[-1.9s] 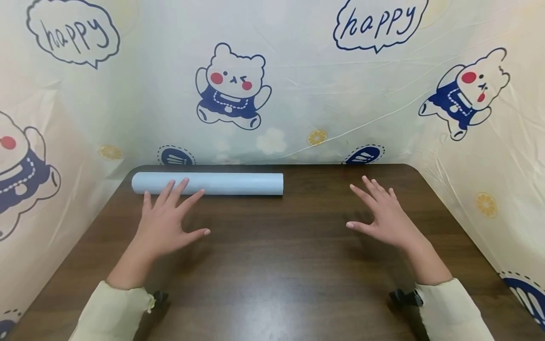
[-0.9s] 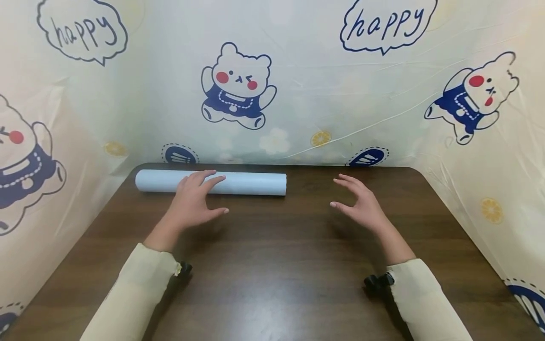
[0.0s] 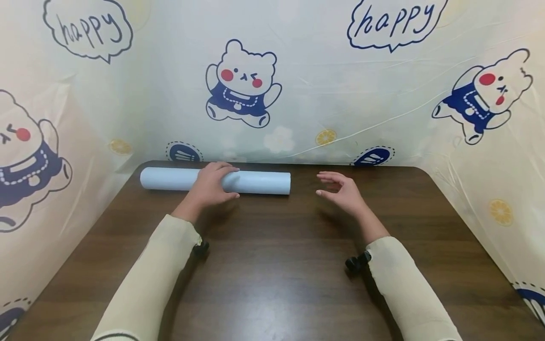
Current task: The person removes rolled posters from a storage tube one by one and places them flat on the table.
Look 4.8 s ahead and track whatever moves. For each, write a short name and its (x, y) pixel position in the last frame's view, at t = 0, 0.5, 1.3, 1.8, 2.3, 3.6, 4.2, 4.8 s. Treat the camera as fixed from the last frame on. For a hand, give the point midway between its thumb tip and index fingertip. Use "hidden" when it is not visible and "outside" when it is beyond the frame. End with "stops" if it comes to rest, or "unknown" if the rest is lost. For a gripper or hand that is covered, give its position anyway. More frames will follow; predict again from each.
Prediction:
light blue storage tube: (215, 181) (215, 181) (216, 185) (219, 185) (223, 187) (232, 195) stops
left hand: (230, 183) (231, 179) (230, 186) (232, 185) (237, 189) (245, 197) stops
right hand: (310, 184) (303, 182) (303, 183) (303, 187) (300, 189) (302, 195) (304, 194) (308, 189)

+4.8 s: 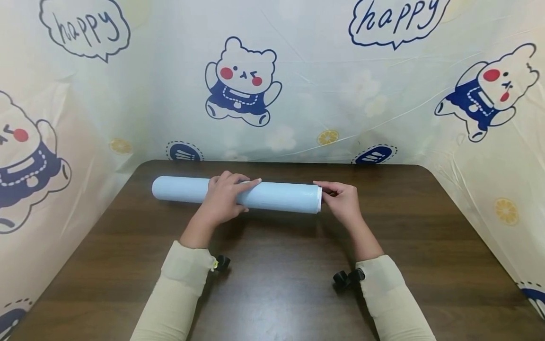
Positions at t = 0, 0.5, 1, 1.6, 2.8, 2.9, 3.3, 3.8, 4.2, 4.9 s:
light blue storage tube: (234, 193) (236, 193) (235, 192) (227, 189) (215, 186) (213, 186) (207, 185) (206, 189) (214, 190) (214, 190)
racing poster with white back: (319, 199) (322, 196) (322, 196) (324, 193) (327, 192) (327, 192) (329, 192) (331, 191) (336, 196) (341, 194)
left hand: (246, 194) (248, 194) (247, 193) (240, 191) (227, 187) (227, 187) (222, 186) (226, 189) (236, 192) (235, 192)
right hand: (309, 189) (313, 185) (315, 185) (325, 182) (339, 183) (341, 183) (349, 184) (339, 181) (313, 194) (318, 195)

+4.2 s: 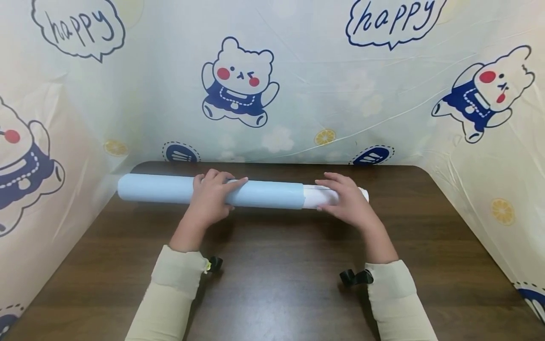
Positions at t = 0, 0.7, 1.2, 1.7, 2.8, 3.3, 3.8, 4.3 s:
light blue storage tube: (211, 191) (211, 192) (203, 190) (196, 189) (204, 192) (208, 191) (204, 191) (195, 190)
racing poster with white back: (333, 197) (338, 195) (340, 194) (341, 192) (352, 195) (357, 196) (362, 195) (367, 191)
left hand: (233, 193) (232, 193) (224, 191) (217, 190) (225, 191) (228, 192) (223, 191) (211, 187)
right hand: (310, 195) (315, 196) (325, 194) (336, 193) (333, 193) (326, 196) (339, 193) (356, 190)

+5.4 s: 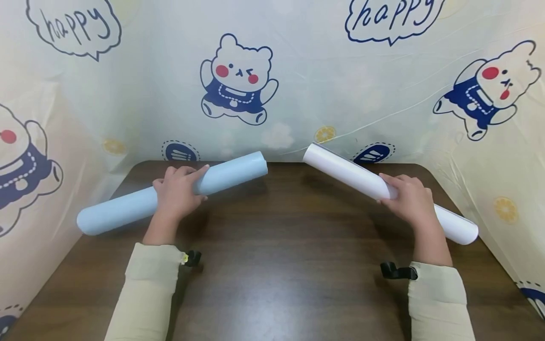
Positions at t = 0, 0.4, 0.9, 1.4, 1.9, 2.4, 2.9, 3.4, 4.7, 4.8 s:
light blue storage tube: (180, 191) (164, 193) (143, 196) (130, 202) (121, 207) stops
racing poster with white back: (385, 191) (380, 192) (375, 190) (373, 196) (365, 195) (358, 195) (351, 195) (350, 195) (294, 180) (287, 180)
left hand: (198, 181) (181, 177) (162, 176) (145, 182) (133, 189) (131, 190) (133, 187) (136, 184) (278, 181) (280, 180)
right hand: (372, 188) (368, 190) (365, 189) (362, 194) (354, 195) (348, 196) (341, 197) (341, 196) (294, 185) (290, 186)

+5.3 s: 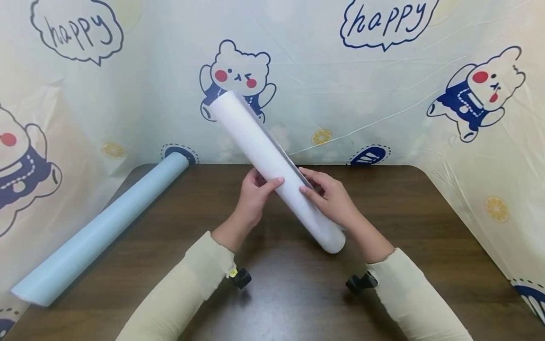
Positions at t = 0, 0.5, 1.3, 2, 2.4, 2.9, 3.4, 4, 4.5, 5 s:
racing poster with white back: (282, 176) (297, 201) (294, 229) (297, 229) (298, 229) (291, 228) (289, 227) (288, 227) (289, 227) (294, 227)
left hand: (269, 171) (279, 182) (285, 207) (280, 235) (268, 249) (251, 255) (246, 250) (245, 249) (239, 248) (231, 251)
right hand: (291, 180) (301, 178) (305, 199) (314, 221) (325, 221) (335, 220) (336, 224) (335, 224) (335, 224) (353, 225)

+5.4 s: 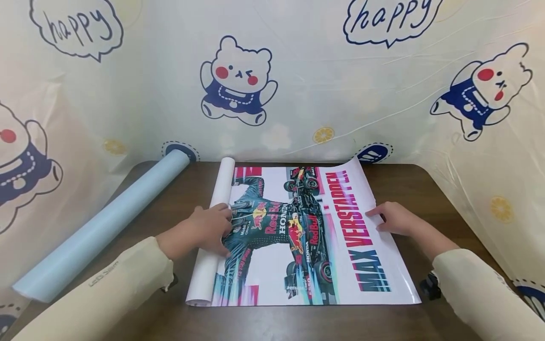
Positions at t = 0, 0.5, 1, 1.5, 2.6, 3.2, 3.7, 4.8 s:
left hand: (221, 247) (206, 240) (182, 228) (177, 233) (164, 241) (168, 236) (169, 235) (180, 223)
right hand: (363, 224) (379, 225) (380, 227) (383, 228) (409, 229) (408, 232) (405, 233) (383, 217)

